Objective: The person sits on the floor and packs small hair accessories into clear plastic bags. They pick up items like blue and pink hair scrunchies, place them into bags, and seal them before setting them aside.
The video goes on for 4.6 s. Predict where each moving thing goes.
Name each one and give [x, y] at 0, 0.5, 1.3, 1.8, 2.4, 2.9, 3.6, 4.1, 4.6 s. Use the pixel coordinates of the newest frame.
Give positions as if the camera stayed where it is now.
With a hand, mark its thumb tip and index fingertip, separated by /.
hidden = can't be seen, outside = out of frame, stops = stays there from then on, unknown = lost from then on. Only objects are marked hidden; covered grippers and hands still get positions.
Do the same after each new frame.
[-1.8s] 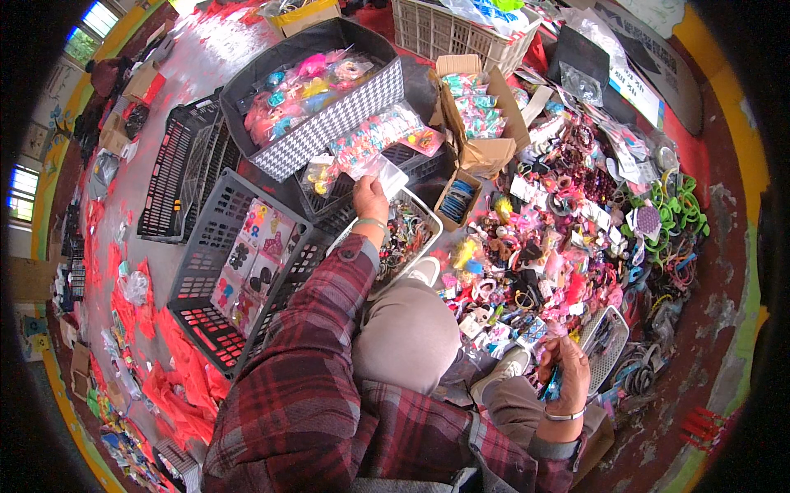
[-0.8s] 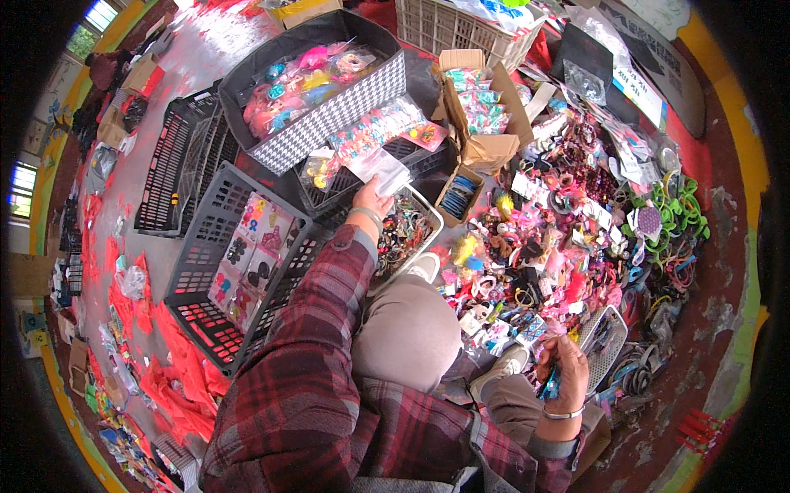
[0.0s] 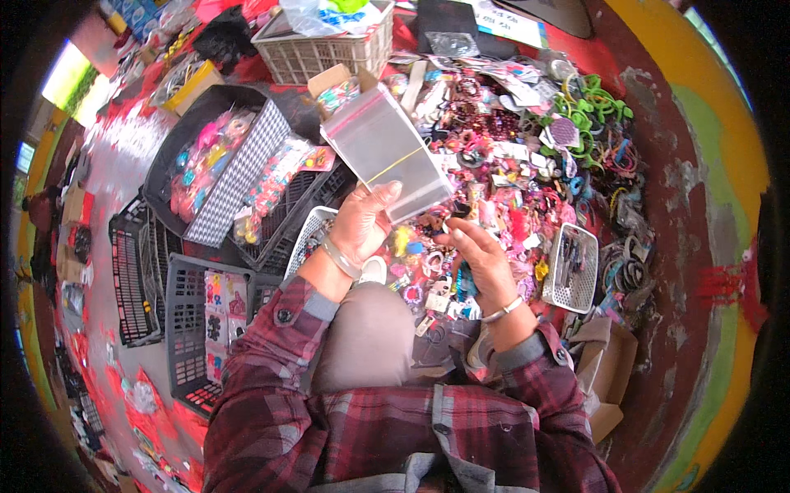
stack of clear plastic bags: [388, 155] [419, 194] [385, 202] [290, 226] [289, 216] [280, 208] [293, 212] stops
single clear plastic bag: hidden hidden hidden [438, 261] [433, 259] [431, 250] [505, 249] [560, 218] [538, 225]
blue sequined hair accessory: [467, 282] hidden hidden [479, 312] [474, 309] [478, 307] [535, 309] [575, 307] hidden
left hand: [394, 188]/[400, 170] [406, 196]/[416, 175] [359, 189]/[382, 180] [283, 229]/[291, 223] [295, 222]/[292, 221] [295, 211]/[293, 209] [441, 204]/[468, 223] [536, 175]/[538, 176] [523, 194]/[524, 198]
right hand: [457, 233]/[449, 225] [473, 250]/[467, 251] [455, 252]/[438, 257] [460, 263]/[460, 283] [455, 264]/[457, 284] [462, 261]/[460, 273] [542, 262]/[536, 269] [573, 263]/[564, 269] [569, 234]/[574, 216]

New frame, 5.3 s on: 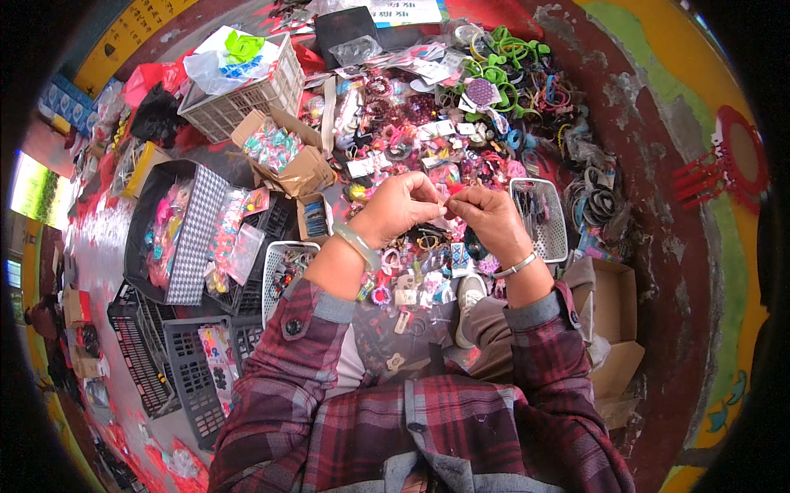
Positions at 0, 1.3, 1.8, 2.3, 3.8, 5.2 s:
single clear plastic bag: [442, 226] [432, 226] [437, 221] [432, 229] [419, 221] [426, 199]
left hand: [443, 209]/[440, 201] [435, 210]/[437, 196] [431, 221]/[427, 215] [412, 236]/[430, 240] [418, 211]/[409, 215] [420, 200]/[413, 210]
right hand: [452, 205]/[450, 204] [455, 198]/[455, 195] [459, 200]/[458, 194] [450, 221]/[446, 217] [447, 246]/[439, 239] [448, 210]/[460, 193]

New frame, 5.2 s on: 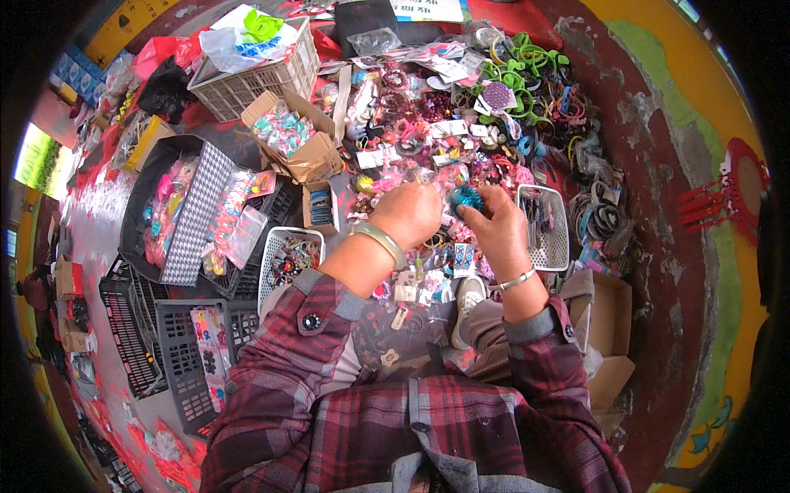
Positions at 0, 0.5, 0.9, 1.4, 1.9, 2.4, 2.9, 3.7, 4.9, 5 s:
single clear plastic bag: [442, 197] [449, 203] [458, 203] [464, 201] [467, 202] [475, 214] [479, 208] [477, 214] [459, 211] [459, 211]
blue sequined hair accessory: [465, 200] [461, 204] [466, 203] [471, 200] [468, 201] [478, 219] [482, 208] [477, 222] [454, 222] [453, 222]
left hand: [437, 197]/[427, 207] [445, 193]/[433, 206] [452, 197]/[441, 210] [459, 202]/[448, 216] [464, 210]/[453, 222] [469, 194]/[454, 185] [462, 221]/[472, 213] [468, 199]/[475, 201] [460, 184]/[472, 189] [460, 185]/[473, 190]
right hand: [464, 210]/[477, 195] [464, 209]/[474, 192] [474, 200]/[489, 183] [479, 198]/[478, 196] [472, 203]/[475, 202] [488, 206]/[488, 210] [502, 194]/[500, 182] [491, 198]/[493, 178] [477, 231]/[475, 206] [477, 231]/[475, 207]

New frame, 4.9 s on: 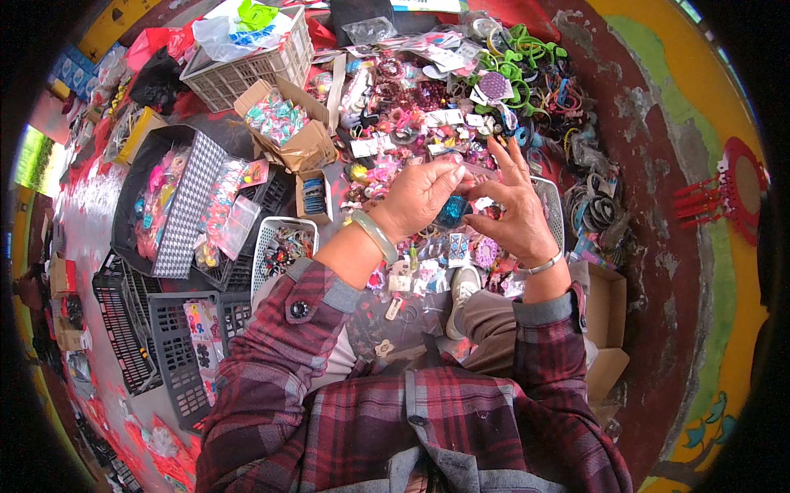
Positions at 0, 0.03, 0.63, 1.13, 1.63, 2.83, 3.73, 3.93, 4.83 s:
single clear plastic bag: [457, 200] [457, 200] [453, 201] [450, 217] [445, 197] [465, 185] [482, 181] [491, 180] [462, 185]
blue sequined hair accessory: [452, 211] [450, 211] [449, 213] [445, 234] [444, 214] [463, 195] [483, 181] [492, 181] [459, 201]
left hand: [458, 172]/[470, 178] [459, 173]/[471, 178] [459, 173]/[469, 178] [464, 175]/[472, 186] [436, 151]/[453, 164] [455, 165]/[460, 169] [456, 196]/[464, 183] [461, 196]/[470, 186] [439, 157]/[450, 153]
right hand: [475, 220]/[474, 194] [475, 220]/[473, 196] [476, 221]/[469, 197] [462, 233]/[458, 205] [477, 180]/[471, 172] [502, 175]/[498, 176] [527, 165]/[518, 163] [534, 167]/[527, 165] [502, 171]/[491, 170]

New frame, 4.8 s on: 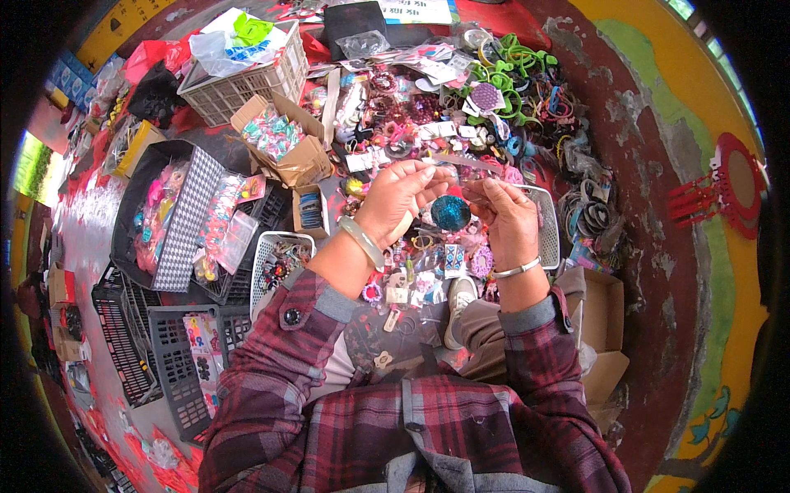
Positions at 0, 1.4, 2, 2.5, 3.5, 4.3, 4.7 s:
single clear plastic bag: [453, 197] [449, 207] [445, 216] [426, 188] [448, 207] [452, 216] [451, 210]
blue sequined hair accessory: [451, 213] hidden [441, 226] [424, 197] [444, 218] [448, 226] [444, 217]
left hand: [430, 171]/[441, 167] [450, 202]/[459, 204] [446, 191]/[460, 191] [407, 158]/[423, 159] [429, 175]/[447, 174] [427, 180]/[443, 179] [443, 184]/[449, 179]
right hand: [492, 182]/[481, 182] [459, 205]/[460, 197] [524, 173]/[521, 170] [548, 185]/[544, 179] [483, 193]/[476, 185] [493, 193]/[486, 193] [501, 192]/[490, 189]

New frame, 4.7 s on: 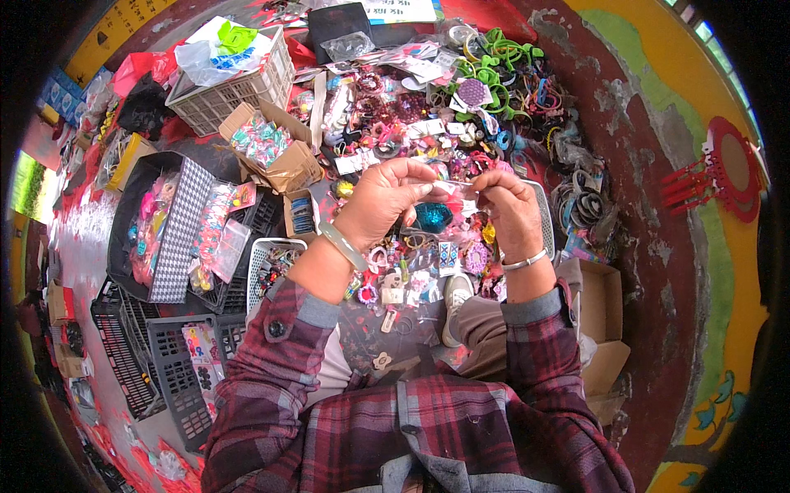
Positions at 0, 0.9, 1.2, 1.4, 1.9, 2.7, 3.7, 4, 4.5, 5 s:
single clear plastic bag: [438, 208] [435, 219] [433, 218] [438, 220] [443, 226] [417, 186] [432, 182] [432, 174] [308, 146] [133, 271]
blue sequined hair accessory: [432, 216] [429, 226] [425, 226] [431, 226] [440, 235] [414, 189] [432, 188] [434, 182] [314, 150] [134, 269]
left hand: [429, 183]/[436, 177] [437, 197]/[442, 201] [429, 186]/[436, 193] [435, 212]/[435, 208] [427, 205]/[431, 211] [382, 154]/[399, 166] [385, 150]/[400, 153] [393, 152]/[407, 157] [274, 143]/[288, 144] [132, 279]/[134, 274]
right hand: [488, 188]/[477, 185] [455, 208]/[458, 204] [469, 204]/[474, 203] [457, 212]/[461, 207] [476, 201]/[474, 203] [487, 183]/[492, 156] [467, 210]/[465, 210] [476, 198]/[467, 195] [448, 205]/[440, 191] [412, 222]/[411, 216]

